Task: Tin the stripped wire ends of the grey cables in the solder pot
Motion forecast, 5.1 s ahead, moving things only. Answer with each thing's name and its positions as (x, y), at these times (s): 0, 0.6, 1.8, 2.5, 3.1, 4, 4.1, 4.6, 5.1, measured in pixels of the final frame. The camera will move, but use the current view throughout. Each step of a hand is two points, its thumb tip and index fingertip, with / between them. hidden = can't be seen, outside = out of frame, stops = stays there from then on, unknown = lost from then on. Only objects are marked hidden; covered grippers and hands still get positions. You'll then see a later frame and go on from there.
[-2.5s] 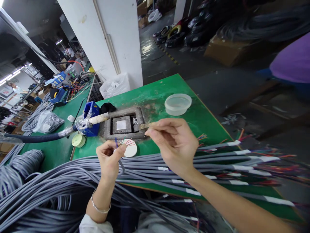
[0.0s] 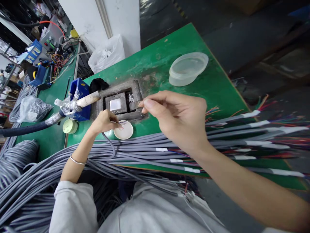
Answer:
grey cable with stripped coloured wires: (109, 126) (104, 114) (105, 125) (104, 126) (104, 129) (109, 123) (109, 122) (101, 105) (107, 104)
left hand: (121, 126)/(118, 129) (118, 113)/(114, 116) (127, 120)/(118, 126) (121, 119)/(115, 126) (122, 123)/(114, 129) (121, 126)/(118, 128) (120, 124)/(117, 127) (109, 103)/(110, 104) (113, 103)/(116, 103)
right hand: (144, 102)/(141, 111) (142, 101)/(140, 110) (132, 109)/(130, 111) (130, 110)/(129, 113) (130, 113)/(129, 118) (139, 101)/(136, 107) (140, 100)/(137, 106) (126, 137)/(128, 142) (125, 143)/(129, 147)

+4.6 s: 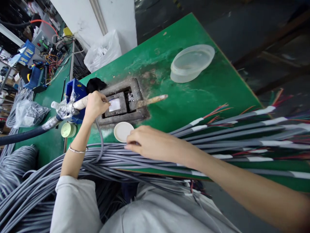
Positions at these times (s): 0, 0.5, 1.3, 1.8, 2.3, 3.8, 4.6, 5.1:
grey cable with stripped coloured wires: (99, 107) (105, 105) (100, 105) (96, 123) (112, 127) (102, 134) (99, 113) (105, 110)
left hand: (107, 104)/(108, 106) (112, 104)/(115, 104) (115, 98)/(111, 103) (114, 111)/(108, 121) (125, 115)/(121, 114) (121, 126)/(117, 130) (109, 111)/(110, 114) (111, 106)/(113, 108)
right hand: (127, 141)/(130, 146) (127, 147)/(131, 151) (125, 142)/(127, 146) (132, 124)/(132, 127) (128, 116)/(123, 119) (140, 107)/(134, 114) (144, 102)/(140, 110) (147, 100)/(145, 110)

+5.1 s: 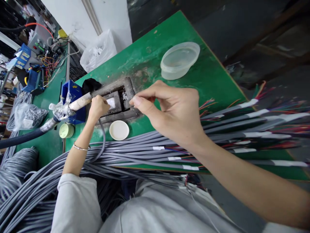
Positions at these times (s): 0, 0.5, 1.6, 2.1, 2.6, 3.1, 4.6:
grey cable with stripped coloured wires: (101, 110) (94, 110) (100, 191) (108, 175) (102, 144) (91, 140) (100, 112)
left hand: (106, 107)/(108, 108) (105, 103)/(105, 106) (110, 188)/(112, 168) (118, 171)/(118, 156) (110, 136)/(111, 135) (106, 133)/(106, 136) (104, 108)/(107, 107)
right hand: (133, 100)/(130, 109) (135, 96)/(131, 106) (128, 121)/(126, 124) (125, 154)/(125, 157) (120, 134)/(120, 141) (120, 125)/(123, 133) (128, 112)/(130, 123)

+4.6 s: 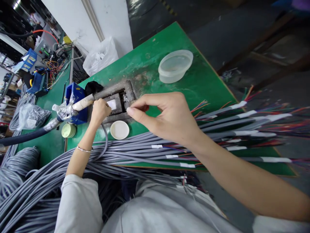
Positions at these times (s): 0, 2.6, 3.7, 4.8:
grey cable with stripped coloured wires: (156, 146) (118, 155) (116, 122) (109, 118)
left hand: (106, 108)/(109, 108) (113, 157)/(116, 140) (128, 117)/(122, 119) (110, 115)/(113, 115)
right hand: (129, 110)/(131, 120) (130, 149)/(130, 155) (122, 112)/(120, 111) (118, 116)/(117, 117)

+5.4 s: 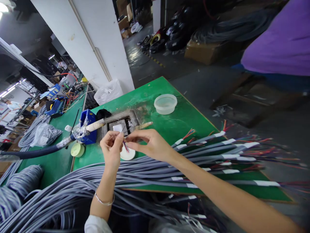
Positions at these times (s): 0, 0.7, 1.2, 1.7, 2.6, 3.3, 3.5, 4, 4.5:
grey cable with stripped coloured wires: (121, 141) (108, 144) (112, 142) (111, 134) (109, 140) (109, 134) (110, 134) (109, 135) (124, 145)
left hand: (123, 133)/(122, 137) (117, 143)/(119, 145) (119, 142)/(122, 145) (116, 130)/(118, 131) (118, 140)/(119, 143) (115, 130)/(116, 132) (116, 130)/(117, 132) (119, 127)/(118, 130) (127, 139)/(123, 147)
right hand: (125, 143)/(125, 143) (134, 131)/(132, 135) (135, 130)/(133, 135) (137, 128)/(135, 132) (139, 127)/(138, 132) (141, 126)/(139, 130) (141, 126)/(139, 130) (140, 126)/(139, 130) (129, 140)/(129, 143)

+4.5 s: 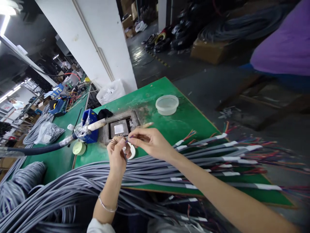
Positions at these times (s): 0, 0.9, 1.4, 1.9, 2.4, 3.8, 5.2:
grey cable with stripped coloured wires: (123, 144) (123, 147) (127, 148) (125, 148) (125, 148) (121, 145) (112, 146)
left hand: (126, 138)/(122, 145) (126, 141)/(128, 145) (131, 144)/(133, 151) (127, 146)/(129, 147) (128, 144)/(130, 147) (122, 140)/(124, 146) (123, 138)/(118, 147)
right hand: (128, 139)/(129, 142) (130, 137)/(131, 142) (135, 131)/(135, 137) (132, 136)/(132, 141) (133, 135)/(131, 140) (129, 140)/(128, 142) (140, 125)/(140, 128)

